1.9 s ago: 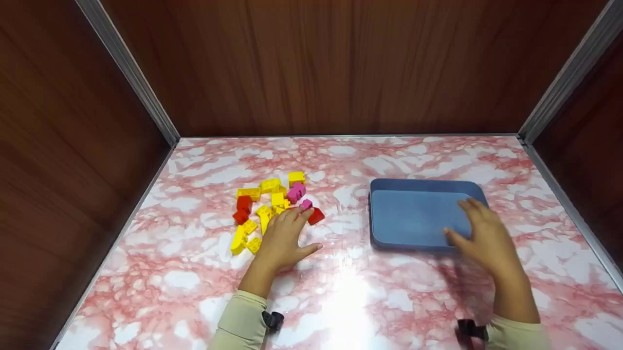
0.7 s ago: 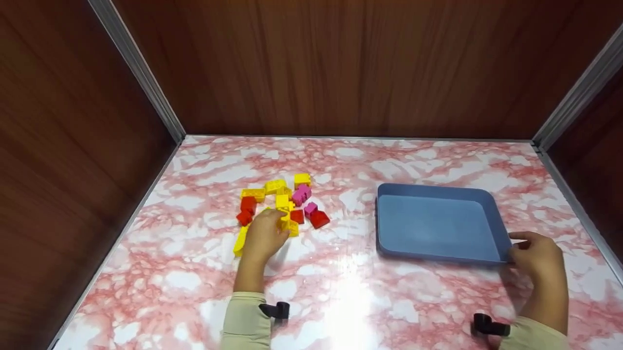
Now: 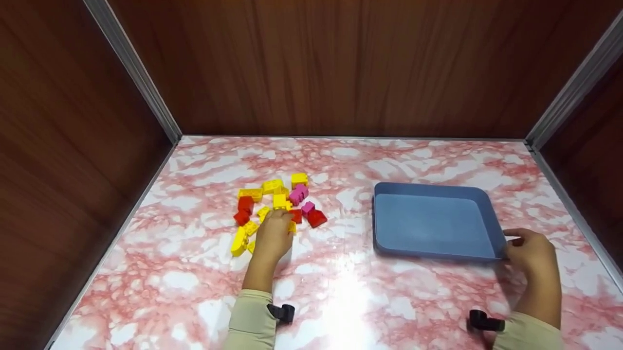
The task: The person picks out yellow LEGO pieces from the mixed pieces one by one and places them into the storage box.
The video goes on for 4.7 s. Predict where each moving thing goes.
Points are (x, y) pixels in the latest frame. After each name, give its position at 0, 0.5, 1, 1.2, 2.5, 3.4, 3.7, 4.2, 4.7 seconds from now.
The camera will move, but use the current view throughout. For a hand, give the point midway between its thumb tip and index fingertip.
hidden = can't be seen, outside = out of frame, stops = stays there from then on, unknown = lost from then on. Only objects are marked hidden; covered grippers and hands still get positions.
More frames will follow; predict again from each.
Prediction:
yellow square brick: (291, 228) (292, 230) (301, 226) (317, 227) (408, 228) (401, 224) stops
left hand: (296, 219) (296, 223) (309, 223) (325, 224) (413, 224) (385, 211) (346, 205) (291, 204) (275, 213)

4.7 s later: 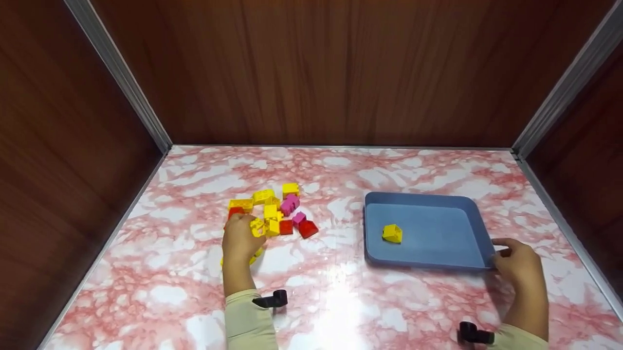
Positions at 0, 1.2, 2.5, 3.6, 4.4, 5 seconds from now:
long curved yellow brick: (258, 228) (301, 222) (388, 210) (384, 216) stops
left hand: (266, 224) (310, 213) (393, 208) (393, 206) (324, 227) (277, 222)

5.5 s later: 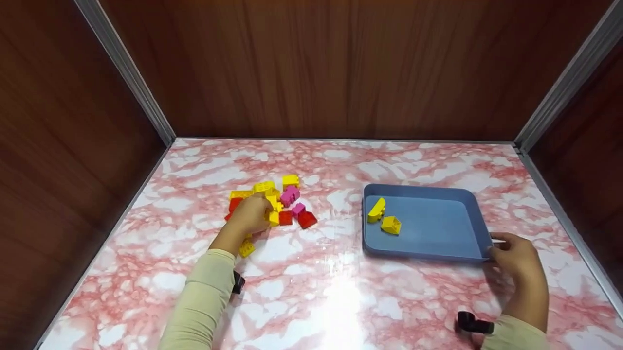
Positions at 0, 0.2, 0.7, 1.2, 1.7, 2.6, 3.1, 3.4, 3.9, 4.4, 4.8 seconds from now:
yellow square brick: (274, 218) (272, 219) (270, 222) (308, 214) (347, 217) (386, 234) (384, 238) stops
left hand: (277, 214) (277, 216) (276, 219) (314, 212) (353, 216) (386, 231) (386, 236) (387, 235) (386, 225) (354, 214) (330, 196)

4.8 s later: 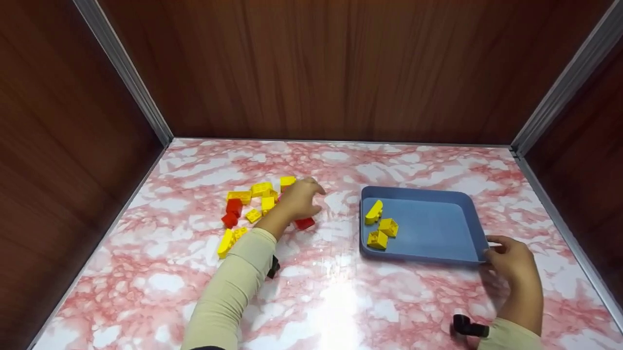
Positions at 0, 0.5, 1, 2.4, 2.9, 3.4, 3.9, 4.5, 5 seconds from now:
yellow rectangular brick: (287, 182) (292, 182) (296, 181) (309, 180) (325, 194) (349, 215) (378, 230) (407, 240) (409, 244)
left hand: (328, 198) (312, 183) (304, 176) (318, 177) (335, 190) (358, 213) (388, 228) (414, 238) (416, 241)

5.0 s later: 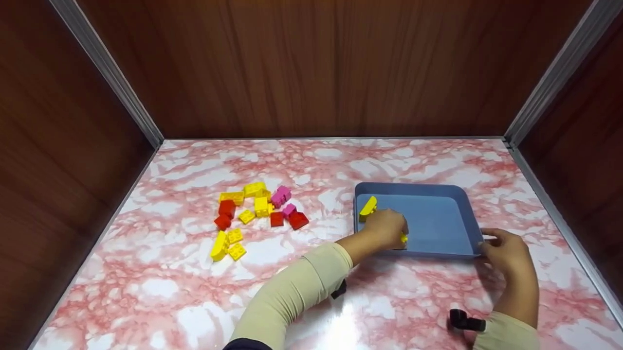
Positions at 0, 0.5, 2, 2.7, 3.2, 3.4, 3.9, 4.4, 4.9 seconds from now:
yellow rectangular brick: (261, 205) (261, 205) (263, 199) (262, 199) (259, 197) (263, 197) (280, 197) (306, 199) (344, 213)
left hand: (411, 237) (399, 226) (268, 197) (267, 200) (263, 196) (269, 195) (288, 194) (313, 197) (350, 209)

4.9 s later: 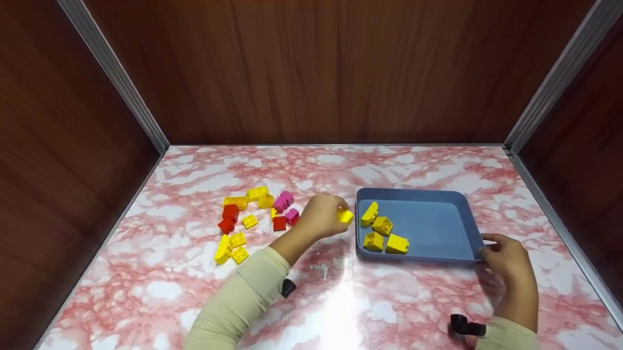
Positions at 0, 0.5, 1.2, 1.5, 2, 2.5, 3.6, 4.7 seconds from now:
yellow rectangular brick: (346, 217) (383, 219) (408, 225) stops
left hand: (352, 214) (386, 218) (415, 223) (415, 225) (416, 224) (413, 221) (345, 232) (232, 234)

